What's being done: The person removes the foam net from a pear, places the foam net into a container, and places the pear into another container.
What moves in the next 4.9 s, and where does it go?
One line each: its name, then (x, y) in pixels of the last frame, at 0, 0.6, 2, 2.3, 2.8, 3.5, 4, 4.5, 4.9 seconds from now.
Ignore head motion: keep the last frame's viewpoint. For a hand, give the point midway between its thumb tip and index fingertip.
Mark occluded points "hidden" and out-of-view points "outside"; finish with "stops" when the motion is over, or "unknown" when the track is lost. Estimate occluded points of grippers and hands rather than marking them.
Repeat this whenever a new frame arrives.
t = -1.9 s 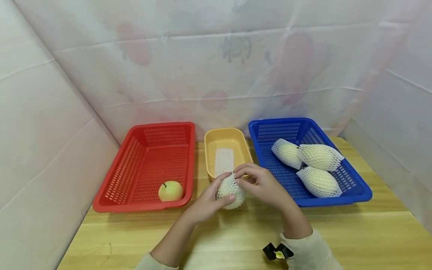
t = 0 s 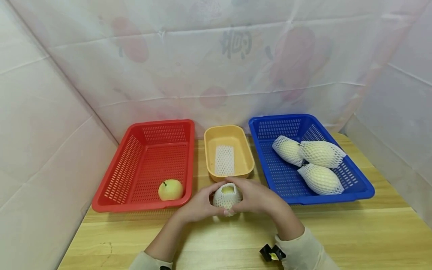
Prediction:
right hand: (227, 197) (231, 199) (234, 192) (233, 192) (231, 192) (232, 189) stops

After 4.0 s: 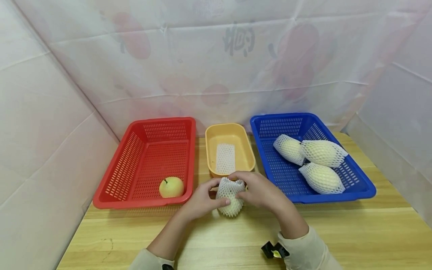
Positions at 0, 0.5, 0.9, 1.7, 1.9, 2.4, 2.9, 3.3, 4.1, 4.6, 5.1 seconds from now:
white foam net: (231, 197) (231, 196) (230, 195) (230, 194) (230, 193) (230, 191) (230, 189) (230, 185) (226, 174) (228, 169) (230, 163)
left hand: (233, 193) (234, 192) (233, 192) (237, 194) (236, 192) (233, 190) (233, 190) (232, 188) (224, 181) (232, 184) (236, 192)
right hand: (235, 190) (235, 189) (235, 187) (239, 192) (239, 192) (238, 192) (239, 191) (238, 190) (236, 180) (239, 176) (241, 166)

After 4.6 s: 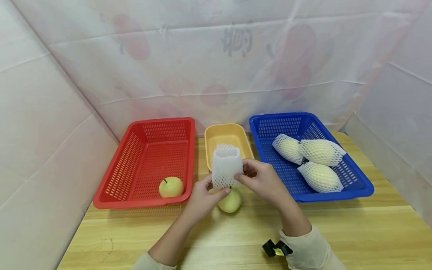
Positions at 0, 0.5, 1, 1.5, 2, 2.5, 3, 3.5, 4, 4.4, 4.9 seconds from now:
yellow pear: (229, 200) (229, 200) (230, 200) (231, 202) (232, 202) (233, 203) (232, 202) (232, 203) (233, 203) (230, 194) (228, 188)
white foam net: (227, 168) (229, 162) (229, 149) (226, 153) (231, 154) (235, 153) stops
left hand: (231, 183) (236, 191) (237, 195) (240, 196) (240, 196) (240, 196) (240, 197) (240, 198) (238, 196) (237, 191) (232, 184)
right hand: (238, 175) (240, 166) (243, 147) (236, 157) (236, 160) (230, 166) (225, 177) (235, 196) (234, 193) (233, 188) (229, 182)

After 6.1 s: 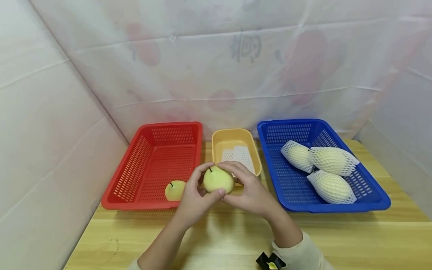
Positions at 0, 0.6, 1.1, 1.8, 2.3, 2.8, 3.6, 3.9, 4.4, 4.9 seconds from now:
yellow pear: (218, 181) (182, 175) (148, 181) (153, 192) (152, 193) (151, 193) stops
pear in white foam net: (332, 187) (332, 187) (332, 187) (332, 187) (332, 187) (332, 187) (330, 188) (327, 186) (316, 185) (317, 183)
left hand: (222, 179) (187, 173) (153, 178) (156, 192) (156, 188) (178, 175) (260, 184) (293, 195) (318, 194) (314, 186)
right hand: (220, 183) (219, 182) (224, 180) (226, 182) (226, 182) (256, 167) (334, 180) (328, 184) (315, 185) (315, 180)

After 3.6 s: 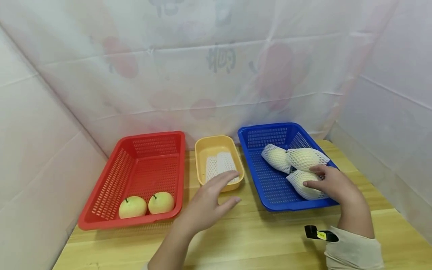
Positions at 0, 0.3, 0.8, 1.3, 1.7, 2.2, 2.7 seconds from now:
pear in white foam net: (307, 185) (305, 184) (295, 184) (296, 182) (304, 177) (311, 184) (299, 173)
left hand: (244, 187) (275, 195) (297, 192) (293, 184) (293, 182) (299, 179) (292, 168)
right hand: (311, 177) (305, 182) (294, 184) (294, 179) (303, 169) (307, 176) (301, 170)

